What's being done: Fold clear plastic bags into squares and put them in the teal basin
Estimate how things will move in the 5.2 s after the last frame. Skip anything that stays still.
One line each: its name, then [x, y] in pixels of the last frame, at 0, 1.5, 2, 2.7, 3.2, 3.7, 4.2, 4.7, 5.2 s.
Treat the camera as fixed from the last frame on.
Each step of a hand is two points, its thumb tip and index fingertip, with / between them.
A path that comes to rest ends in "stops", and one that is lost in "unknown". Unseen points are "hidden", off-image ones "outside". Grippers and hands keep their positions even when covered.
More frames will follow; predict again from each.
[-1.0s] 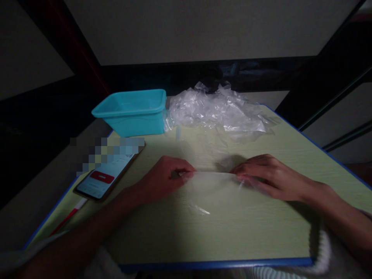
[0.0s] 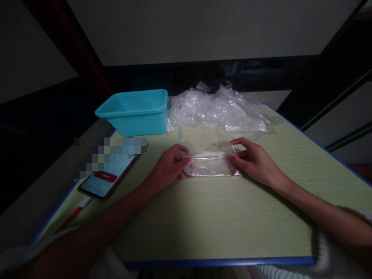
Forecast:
left hand: [190, 159]/[188, 155] [195, 169]/[200, 159] [187, 167]/[188, 155] [185, 165]/[186, 154] [183, 163]/[184, 151] [184, 165]/[183, 150] [185, 161]/[181, 151] [190, 168]/[183, 148] [187, 165]/[184, 148]
right hand: [226, 156]/[227, 148] [228, 159]/[225, 150] [237, 161]/[229, 149] [238, 163]/[228, 151] [240, 160]/[229, 147] [239, 160]/[228, 148] [237, 161]/[227, 150] [237, 163]/[226, 152] [236, 156]/[227, 149]

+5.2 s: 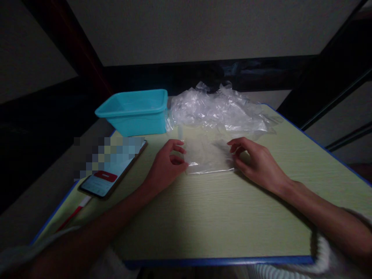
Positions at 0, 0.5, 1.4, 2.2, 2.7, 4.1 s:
left hand: [187, 164]/[184, 147] [186, 163]/[190, 149] [207, 189]/[206, 163] unknown
right hand: [236, 156]/[227, 149] [231, 155]/[225, 152] [215, 184]/[211, 154] [217, 174]/[215, 151] [221, 167]/[215, 151] [226, 159]/[224, 145]

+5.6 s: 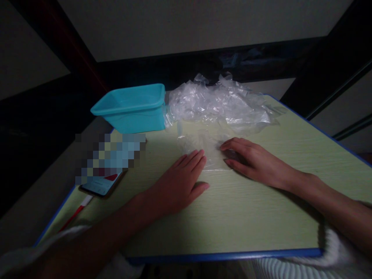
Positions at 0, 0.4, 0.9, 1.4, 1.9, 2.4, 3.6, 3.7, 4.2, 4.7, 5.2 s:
right hand: [226, 159]/[220, 154] [226, 160]/[219, 157] [227, 160]/[220, 157] [227, 161]/[218, 157] [226, 161]/[218, 157] [227, 162]/[219, 157] [224, 177]/[214, 147] [225, 176]/[214, 147] [231, 202]/[209, 163] [228, 194]/[212, 157] [227, 192]/[211, 157]

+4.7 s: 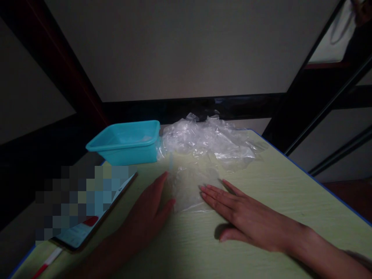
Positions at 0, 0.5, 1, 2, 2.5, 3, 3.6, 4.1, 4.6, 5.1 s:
left hand: [170, 196]/[167, 174] [168, 192]/[165, 173] [173, 196]/[170, 176] [175, 197]/[172, 178] [171, 197]/[171, 176] [178, 211]/[190, 197] [182, 216]/[191, 202] [183, 218]/[192, 204] [182, 215]/[189, 204] [177, 201]/[183, 204]

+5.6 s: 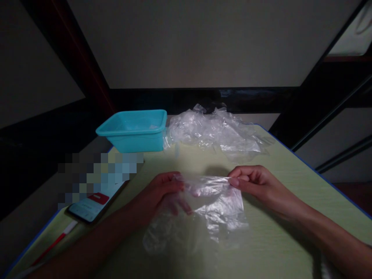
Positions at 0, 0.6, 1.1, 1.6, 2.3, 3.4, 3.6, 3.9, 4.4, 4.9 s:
clear plastic bag: [201, 212] [191, 224] [196, 230] [200, 238] [203, 223] stops
right hand: [228, 181]/[229, 189] [222, 202]/[208, 202] [216, 207]/[201, 187] [210, 214]/[196, 194] [222, 200]/[211, 191] [235, 223]/[220, 228] [232, 212]/[221, 217] [227, 211]/[217, 214] [226, 211]/[213, 211] [225, 209]/[215, 209]

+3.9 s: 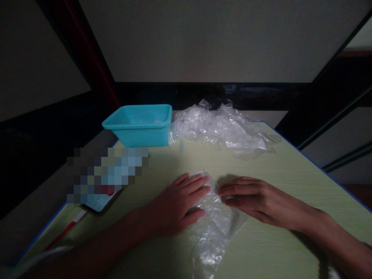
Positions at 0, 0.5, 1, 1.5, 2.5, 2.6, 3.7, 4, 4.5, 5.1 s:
clear plastic bag: [209, 217] [210, 218] [210, 219] [209, 218] [208, 215] [209, 216] [214, 212] [215, 209] [216, 204] [210, 193]
left hand: [201, 213]/[212, 191] [201, 212]/[212, 192] [202, 212]/[212, 192] [202, 213]/[211, 191] [202, 213]/[211, 193] [202, 213]/[211, 192] [201, 208]/[214, 193] [201, 196]/[210, 191] [198, 192]/[203, 189] [195, 185]/[200, 184]
right hand: [233, 206]/[222, 209] [232, 206]/[219, 206] [232, 204]/[220, 204] [238, 213]/[222, 215] [239, 221]/[227, 222] [236, 216]/[227, 217] [233, 205]/[219, 204] [237, 205]/[223, 207] [238, 205]/[227, 209] [224, 188]/[224, 191]

